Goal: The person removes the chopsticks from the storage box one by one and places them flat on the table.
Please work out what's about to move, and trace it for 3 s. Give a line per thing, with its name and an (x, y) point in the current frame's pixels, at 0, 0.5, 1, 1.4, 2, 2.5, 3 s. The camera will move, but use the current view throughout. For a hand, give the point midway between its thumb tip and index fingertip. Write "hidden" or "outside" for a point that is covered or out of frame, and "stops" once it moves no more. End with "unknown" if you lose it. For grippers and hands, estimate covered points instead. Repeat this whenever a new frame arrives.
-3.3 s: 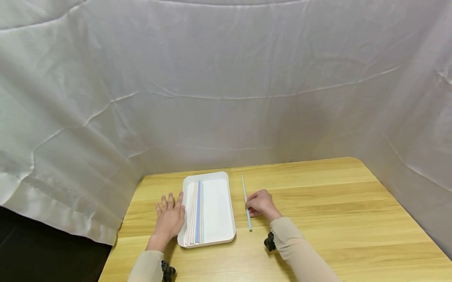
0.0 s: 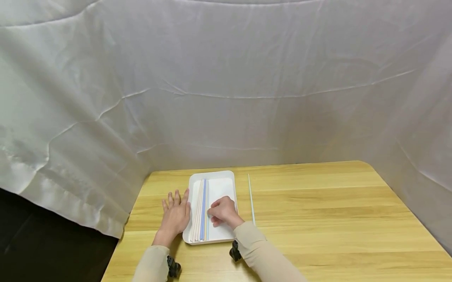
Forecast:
pale mint green chopstick: (208, 209) (209, 209) (210, 209) (211, 209) (211, 209) (214, 206) (229, 196)
right hand: (210, 211) (210, 214) (212, 214) (212, 214) (212, 213) (215, 204) (231, 195)

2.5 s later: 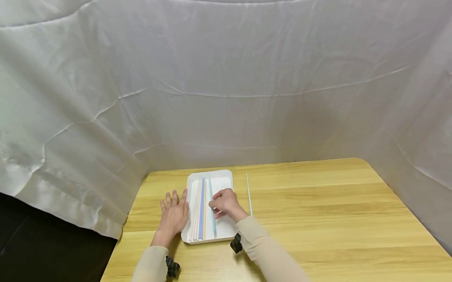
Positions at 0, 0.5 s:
pale mint green chopstick: (212, 205) (227, 195)
right hand: (213, 204) (229, 194)

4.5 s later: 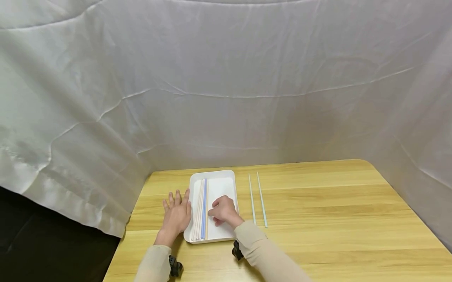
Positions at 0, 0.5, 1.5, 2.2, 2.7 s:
yellow chopstick: (207, 208) (207, 208) (212, 208) (214, 208) (222, 198)
right hand: (213, 211) (210, 214) (214, 215) (215, 211) (224, 199)

